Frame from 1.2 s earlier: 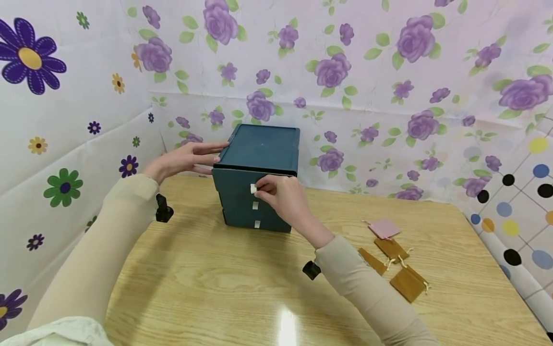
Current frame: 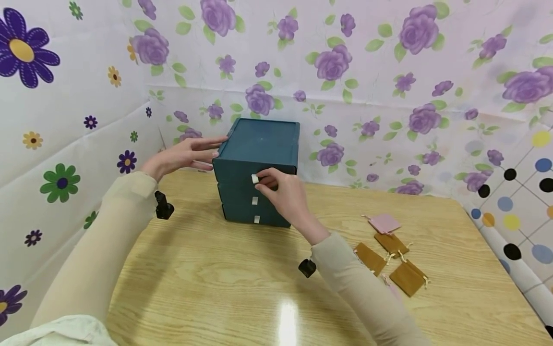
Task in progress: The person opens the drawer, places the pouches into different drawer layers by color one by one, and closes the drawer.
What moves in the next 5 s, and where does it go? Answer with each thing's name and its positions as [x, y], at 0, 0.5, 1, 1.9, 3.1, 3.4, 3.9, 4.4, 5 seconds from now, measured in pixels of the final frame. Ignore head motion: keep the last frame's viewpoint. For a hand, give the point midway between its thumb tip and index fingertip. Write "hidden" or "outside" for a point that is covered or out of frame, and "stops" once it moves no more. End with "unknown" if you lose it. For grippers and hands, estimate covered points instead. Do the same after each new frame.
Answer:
teal plastic drawer with white tab: [255, 198] [255, 198] [254, 197] [254, 197] [253, 198] [252, 199] [251, 199] [250, 203] [248, 207]
right hand: [253, 181] [257, 196] [254, 202] [253, 201] [252, 204] [252, 204] [252, 205] [251, 209] [250, 216]

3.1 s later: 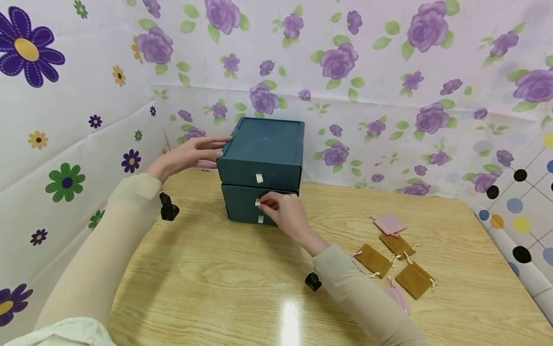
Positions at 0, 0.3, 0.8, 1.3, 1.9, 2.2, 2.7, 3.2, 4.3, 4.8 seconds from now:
teal plastic drawer with white tab: [258, 199] [259, 200] [259, 200] [257, 204] [256, 209] [256, 210] [256, 211] [255, 209] [255, 211] [253, 214]
right hand: [256, 204] [256, 204] [256, 205] [255, 209] [254, 216] [254, 218] [254, 220] [253, 218] [252, 220] [250, 227]

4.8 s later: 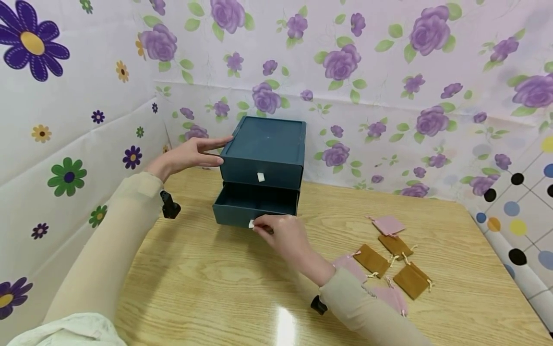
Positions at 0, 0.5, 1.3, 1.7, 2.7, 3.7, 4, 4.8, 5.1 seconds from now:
teal plastic drawer with white tab: [254, 212] [253, 216] [251, 222] stops
right hand: [251, 225] [249, 234] [246, 245] [245, 247] [245, 247] [257, 247] [310, 229] [340, 247] [336, 253]

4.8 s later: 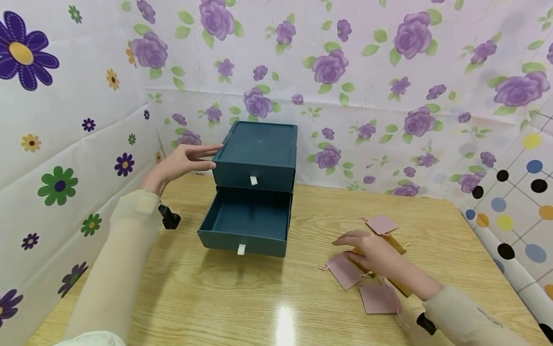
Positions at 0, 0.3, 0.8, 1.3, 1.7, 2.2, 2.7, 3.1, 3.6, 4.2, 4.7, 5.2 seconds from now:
pink drawstring pouch: [344, 272] [344, 272] [343, 271] [342, 271] [343, 269] [343, 262] [335, 237] [319, 217] [297, 210] [273, 204] [261, 205] [245, 210]
right hand: [334, 247] [331, 254] [330, 257] [329, 258] [332, 254] [335, 245] [328, 222] [312, 201] [289, 195] [264, 186] [253, 187] [233, 193]

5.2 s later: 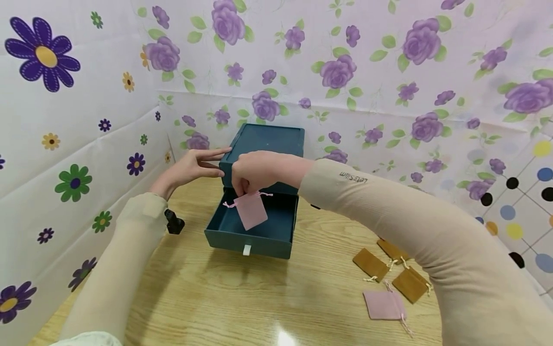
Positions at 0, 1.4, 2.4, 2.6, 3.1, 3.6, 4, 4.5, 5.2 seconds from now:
pink drawstring pouch: [251, 210] [241, 227] stops
right hand: [240, 194] [231, 204] [266, 162] [282, 154] [321, 150] [344, 159] [353, 169] [361, 188] [369, 209]

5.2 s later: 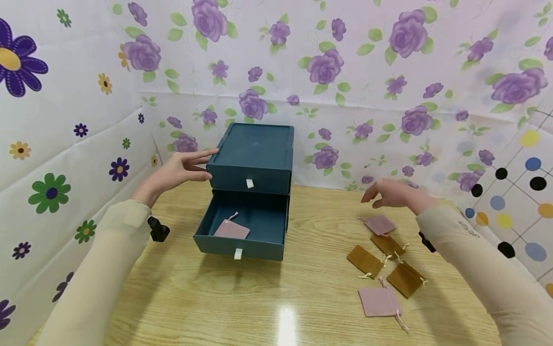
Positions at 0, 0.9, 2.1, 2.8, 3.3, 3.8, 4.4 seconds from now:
pink drawstring pouch: [380, 225] [378, 227] [382, 227] [380, 191] [362, 167] [342, 151] [308, 145]
right hand: [361, 205] [364, 222] [365, 220] [363, 185] [345, 160] [328, 142] [294, 136]

